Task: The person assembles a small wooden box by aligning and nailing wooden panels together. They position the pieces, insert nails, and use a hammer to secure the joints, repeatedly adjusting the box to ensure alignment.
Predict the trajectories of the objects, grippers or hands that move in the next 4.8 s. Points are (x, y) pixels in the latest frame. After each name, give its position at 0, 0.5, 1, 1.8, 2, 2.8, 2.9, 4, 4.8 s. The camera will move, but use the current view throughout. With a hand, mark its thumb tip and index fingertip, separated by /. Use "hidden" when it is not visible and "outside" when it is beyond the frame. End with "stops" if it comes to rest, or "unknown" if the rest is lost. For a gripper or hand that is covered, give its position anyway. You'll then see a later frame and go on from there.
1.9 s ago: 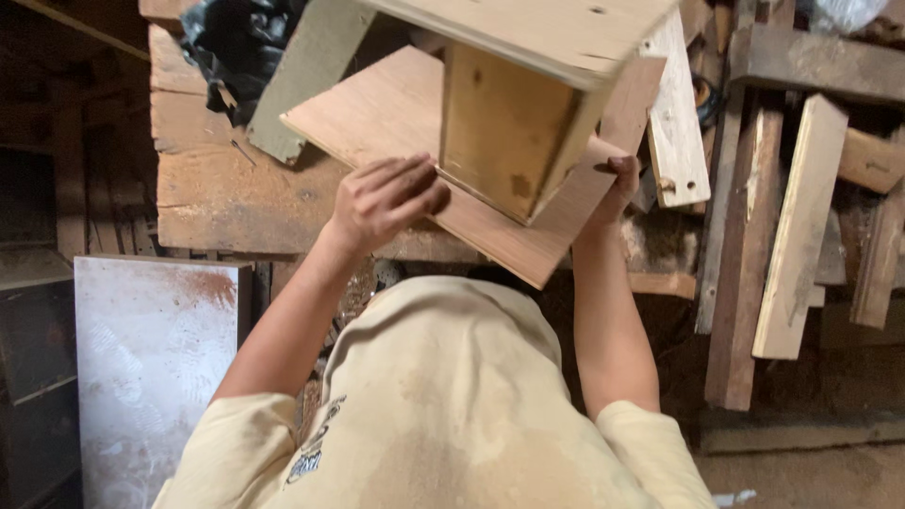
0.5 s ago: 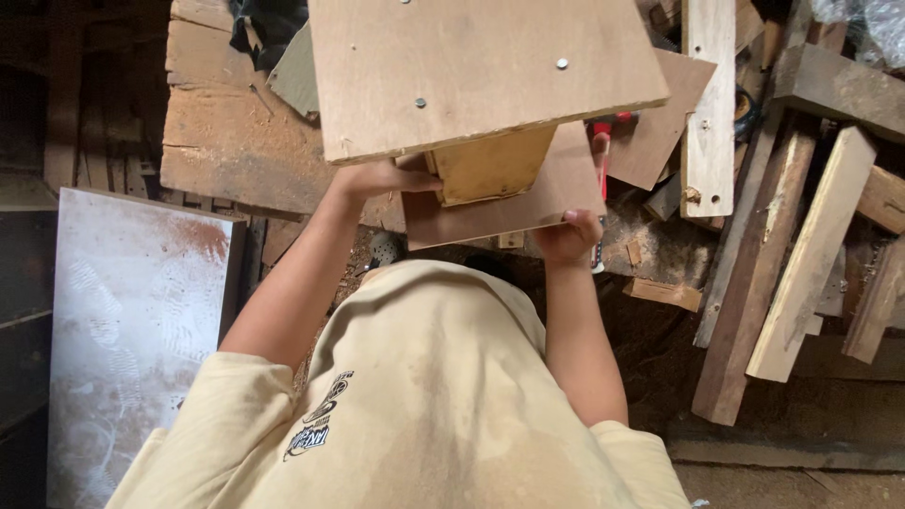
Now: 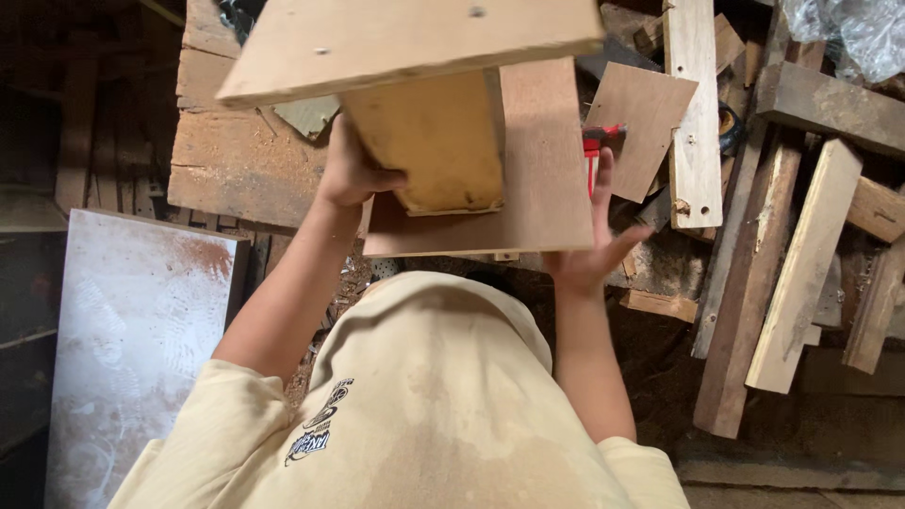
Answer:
plywood box assembly with two end panels: (438, 120) (464, 144) (542, 92) (512, 93) (520, 88) (498, 105) (499, 102) (479, 120) (484, 126)
left hand: (403, 177)/(384, 93) (401, 157)/(405, 98) (425, 157)/(427, 136) (417, 148)/(413, 116) (416, 142)/(414, 112) (355, 83)/(385, 81) (353, 84)/(394, 77) (385, 119)/(384, 102) (410, 116)/(391, 86)
right hand: (636, 233)/(595, 152) (562, 202)/(552, 182) (536, 180)/(538, 168) (617, 262)/(597, 192) (700, 233)/(631, 184) (556, 258)/(567, 221) (525, 258)/(557, 218) (534, 261)/(496, 245) (485, 263)/(472, 258)

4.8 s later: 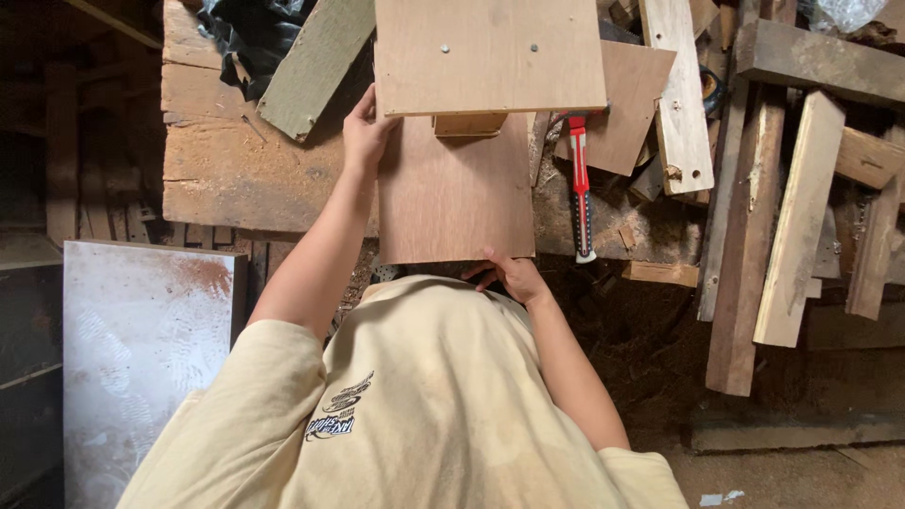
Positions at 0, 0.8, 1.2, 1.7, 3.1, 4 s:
plywood box assembly with two end panels: (474, 113) (478, 123) (481, 104) (479, 86) (491, 65) (494, 101)
left hand: (399, 110)/(377, 83) (382, 164)/(385, 150) (394, 142)/(386, 135) (393, 108)/(400, 104) outside (377, 67)/(392, 46)
right hand: (487, 249)/(473, 246) (524, 242)/(529, 218) (548, 259)/(555, 201) (559, 180)/(589, 139) (607, 45)/(593, 27) (568, 142)/(582, 103)

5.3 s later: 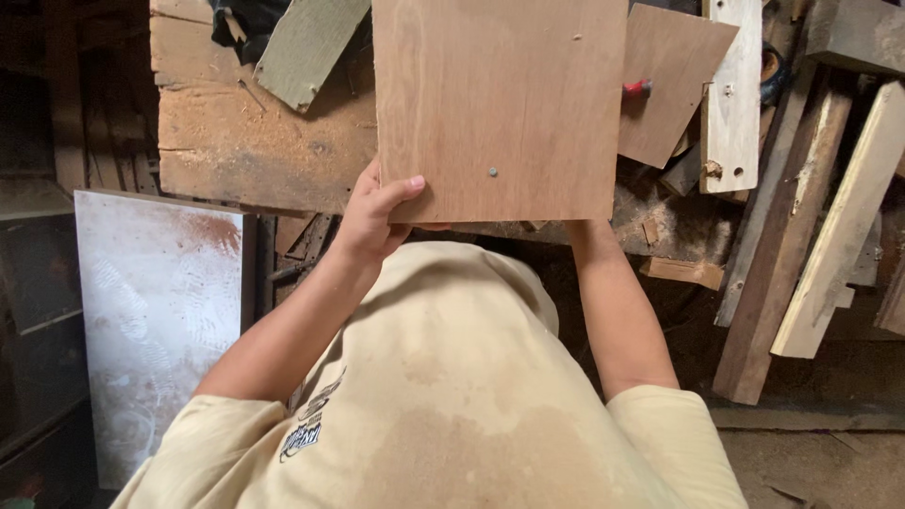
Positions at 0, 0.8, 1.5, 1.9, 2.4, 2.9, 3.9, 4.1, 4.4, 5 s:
plywood box assembly with two end panels: (498, 99) (499, 109) (489, 99) (479, 104) (466, 83) (463, 88) (461, 111) stops
red claw hammer: (633, 89) (633, 89) (633, 89) (633, 89) (633, 89) (633, 89) (633, 89) (625, 167) (598, 160) (682, 213)
left hand: (419, 182)/(418, 145) (416, 145)/(426, 142) (378, 141)/(399, 140) (437, 184)/(430, 135) (421, 123)/(455, 108) (421, 117)/(465, 114) (236, 87)/(223, 85) (232, 88)/(222, 84) (205, 62)/(199, 53) (500, 165)/(506, 148)
right hand: (548, 139)/(558, 106) (554, 137)/(563, 105) (574, 139)/(579, 110) (513, 261)/(565, 149) (450, 187)/(416, 140) (464, 191)/(421, 144) (641, 193)/(664, 179) (603, 191)/(622, 180) (584, 186)/(599, 173) (616, 235)/(628, 231)

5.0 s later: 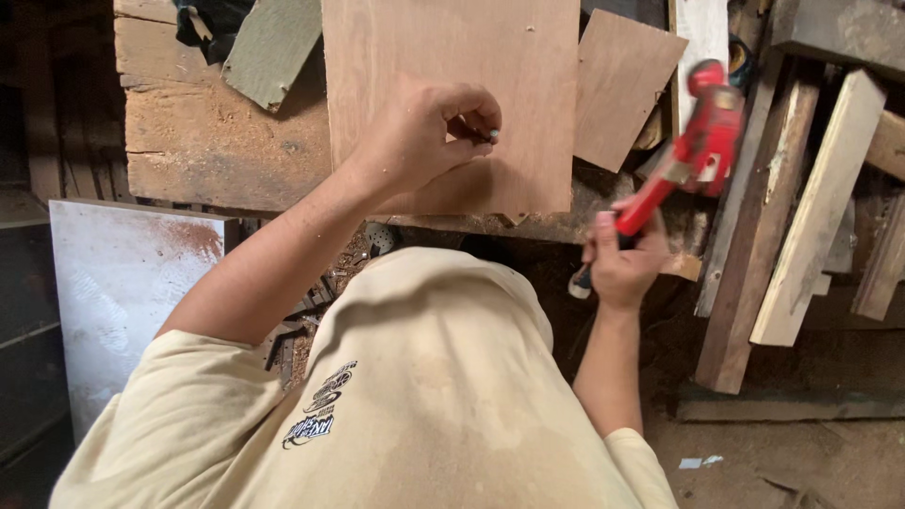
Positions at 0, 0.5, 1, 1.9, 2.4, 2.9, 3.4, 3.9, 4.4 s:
red claw hammer: (665, 184) (625, 213) (583, 225) (536, 219) (588, 259) (483, 247) (437, 244) (289, 294) (410, 265)
steel nail: (489, 136) (497, 145) (492, 149) (487, 152) (480, 158) (472, 162) (453, 155) stops
left hand: (486, 140)/(491, 123) (492, 143)/(504, 135) (489, 144)/(500, 136) (494, 152)/(496, 145) (490, 155)/(492, 150) (486, 159)/(488, 156) (462, 96)/(487, 78) (483, 103)/(514, 72) (482, 100)/(514, 71)
right hand: (602, 212)/(613, 207) (576, 240)/(591, 231) (575, 267)/(602, 224) (592, 284)/(621, 230) (615, 297)/(652, 258) (579, 292)/(606, 240) (541, 288)/(564, 238) (560, 344)/(619, 302) (532, 301)/(567, 262)

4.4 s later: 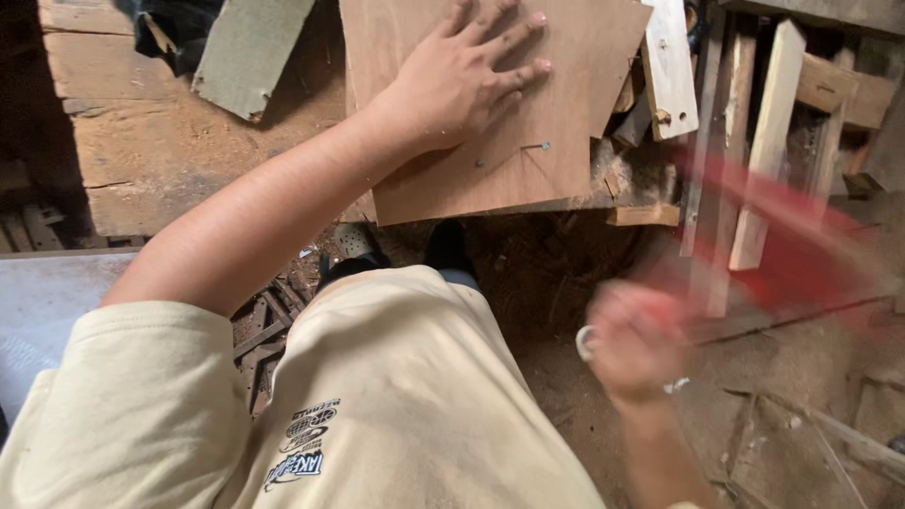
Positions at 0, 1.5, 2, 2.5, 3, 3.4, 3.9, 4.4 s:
red claw hammer: (728, 262) (579, 233) (620, 191) (615, 210) (600, 227) (598, 223) (613, 211) (687, 195)
left hand: (520, 91)/(546, 60) (520, 86)/(548, 59) (524, 89)/(549, 56) (525, 90)/(553, 66) (523, 91)/(549, 70) (518, 92)/(548, 78) (521, 89)/(548, 72) (526, 63)/(545, 33)
right hand: (615, 283)/(653, 241) (576, 281)/(590, 262) (622, 255)/(627, 232) (619, 276)/(625, 261) (606, 295)/(608, 279) (597, 278)/(604, 268) (593, 276)/(601, 276) (639, 247)/(641, 240)

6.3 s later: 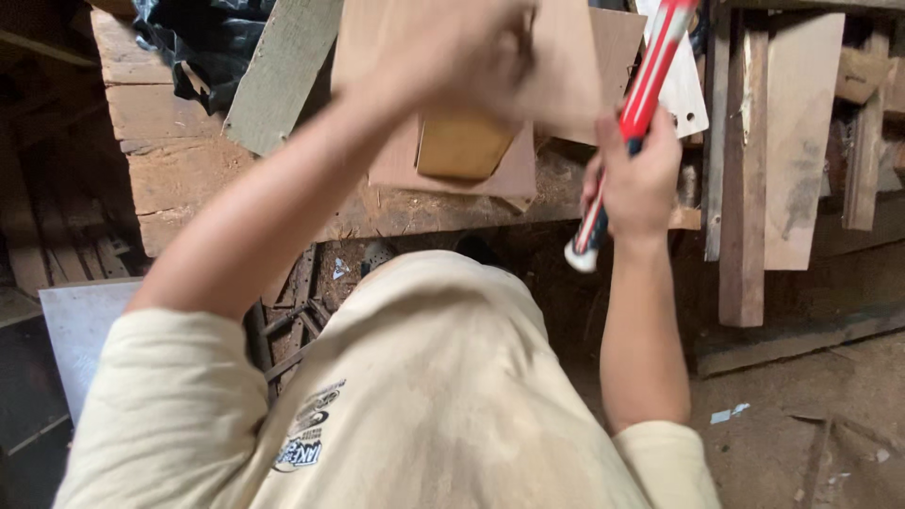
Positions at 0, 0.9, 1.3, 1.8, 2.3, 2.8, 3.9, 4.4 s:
plywood box assembly with two end panels: (464, 85) (473, 87) (471, 100) (471, 100) (471, 100) (471, 100) (473, 113) (451, 105)
red claw hammer: (643, 92) (591, 143) (614, 144) (624, 121) (593, 155) (657, 90) (689, 109) (611, 58)
right hand: (611, 110)/(613, 116) (608, 184)/(599, 150) (639, 175)/(624, 140) (636, 171)/(625, 139) (633, 169)/(620, 143) (645, 149)/(639, 116) (647, 150)/(647, 150) (555, 109)/(587, 74)

